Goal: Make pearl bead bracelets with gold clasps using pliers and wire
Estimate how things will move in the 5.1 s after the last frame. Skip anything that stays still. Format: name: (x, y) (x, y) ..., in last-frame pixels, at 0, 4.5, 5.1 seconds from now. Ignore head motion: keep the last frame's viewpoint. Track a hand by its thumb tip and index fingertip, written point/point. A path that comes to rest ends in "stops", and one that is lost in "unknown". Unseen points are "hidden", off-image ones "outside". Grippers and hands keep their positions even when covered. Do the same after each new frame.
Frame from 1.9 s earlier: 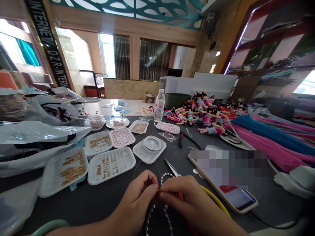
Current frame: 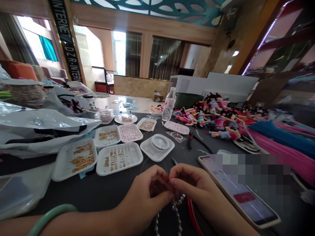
left hand: (178, 194)/(173, 187) (183, 213)/(187, 189) (187, 229)/(185, 209)
right hand: (169, 181)/(171, 186) (105, 132)/(106, 128) (108, 135)/(107, 131)

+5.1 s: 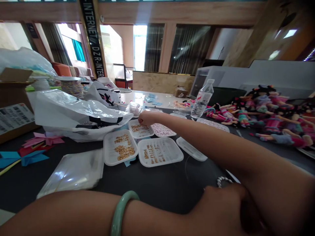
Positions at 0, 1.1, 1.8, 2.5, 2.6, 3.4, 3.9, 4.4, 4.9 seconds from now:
small gold pin: hidden hidden hidden (210, 128) (213, 132) (244, 176) (243, 179) hidden hidden
left hand: outside/(267, 224) outside/(249, 206) outside/(247, 205) (262, 228)/(255, 211) (261, 227)/(254, 210) (246, 203)/(250, 202) (244, 201)/(239, 193) (248, 205)/(240, 191) (252, 217)/(252, 204)

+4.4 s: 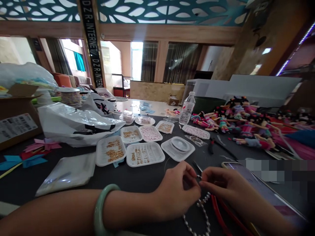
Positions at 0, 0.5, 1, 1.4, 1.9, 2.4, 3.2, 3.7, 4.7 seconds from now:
pearl bracelet with gold clasp: (196, 220) (195, 224) (173, 173) (156, 182) (159, 204) stops
left hand: (200, 190)/(197, 181) (201, 198)/(202, 188) (191, 161)/(187, 154) (173, 178)/(177, 175) (174, 214)/(179, 216) (179, 233)/(185, 230) (179, 223)/(179, 227) (182, 209)/(189, 205) (158, 135)/(157, 131)
right hand: (198, 181)/(203, 188) (198, 177)/(195, 182) (199, 179)/(201, 186) (198, 179)/(206, 188) unknown

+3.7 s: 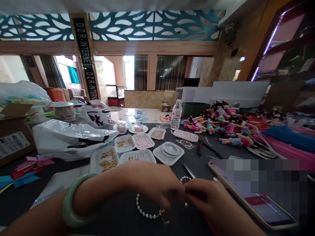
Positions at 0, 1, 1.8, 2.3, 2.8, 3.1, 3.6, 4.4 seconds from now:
left hand: (166, 207)/(172, 203) (149, 141)/(148, 138) unknown
right hand: (185, 195)/(178, 199) (184, 203)/(181, 209) (183, 198)/(179, 204) (183, 198)/(179, 205) (185, 199)/(181, 204) (179, 205)/(173, 212) (175, 201)/(172, 212) (184, 190)/(178, 191)

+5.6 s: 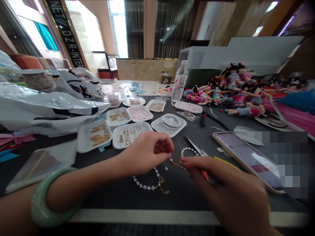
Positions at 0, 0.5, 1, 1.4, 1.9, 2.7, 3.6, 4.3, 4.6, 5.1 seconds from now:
small gold pin: (179, 161) (186, 158) (185, 163) (187, 167) (188, 169) hidden hidden hidden hidden (187, 175)
white pearl bead: (171, 155) (183, 158) (183, 164) (184, 168) (185, 168) (183, 165) (187, 170) (191, 182) (188, 179) (184, 175)
left hand: (172, 159)/(173, 156) (189, 165)/(180, 155) (188, 171)/(178, 161) (188, 174)/(178, 166) (189, 174)/(180, 166) (189, 172)/(183, 163) (189, 177)/(190, 169) (193, 189)/(194, 181) (189, 191)/(187, 181) (185, 178)/(183, 171)
right hand: (192, 164)/(184, 165) (200, 164)/(194, 163) (199, 169)/(192, 171) (200, 171)/(191, 175) (204, 174)/(191, 174) (195, 165)/(187, 166) (185, 175)/(191, 178) (185, 186)/(193, 188) (188, 188)/(194, 192) (186, 181)/(189, 182)

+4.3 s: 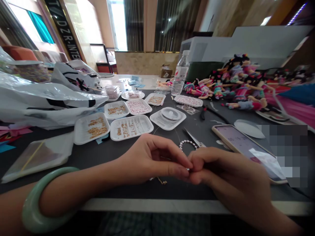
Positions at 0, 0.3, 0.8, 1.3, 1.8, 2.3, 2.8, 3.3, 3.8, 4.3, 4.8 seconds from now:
small gold pin: hidden hidden (185, 163) (186, 162) hidden hidden hidden hidden (176, 151) hidden hidden
white pearl bead: (188, 170) (186, 167) (182, 163) (182, 163) (183, 163) (175, 151) (169, 142) hidden hidden hidden hidden
white pearl bead: (165, 160) (165, 160) (165, 160) (165, 160) (165, 160) (165, 160) (170, 157) (174, 154) (178, 151) hidden hidden
left hand: (191, 177)/(192, 169) (187, 179)/(185, 169) (183, 166)/(181, 159) (184, 166)/(186, 159) (185, 168)/(182, 160) (177, 145)/(171, 147) (171, 137)/(168, 142) (169, 137)/(166, 142) (177, 147)/(172, 150) (180, 155)/(173, 154) (185, 157)/(170, 156)
right hand: (183, 174)/(191, 177) (185, 176)/(192, 180) (184, 170)/(186, 169) (185, 173)/(189, 169) (181, 167)/(184, 166) (181, 161)/(173, 163) (170, 166)/(167, 169) (179, 163)/(170, 166) (183, 151)/(177, 154) (183, 154)/(173, 158) (183, 155)/(173, 160)

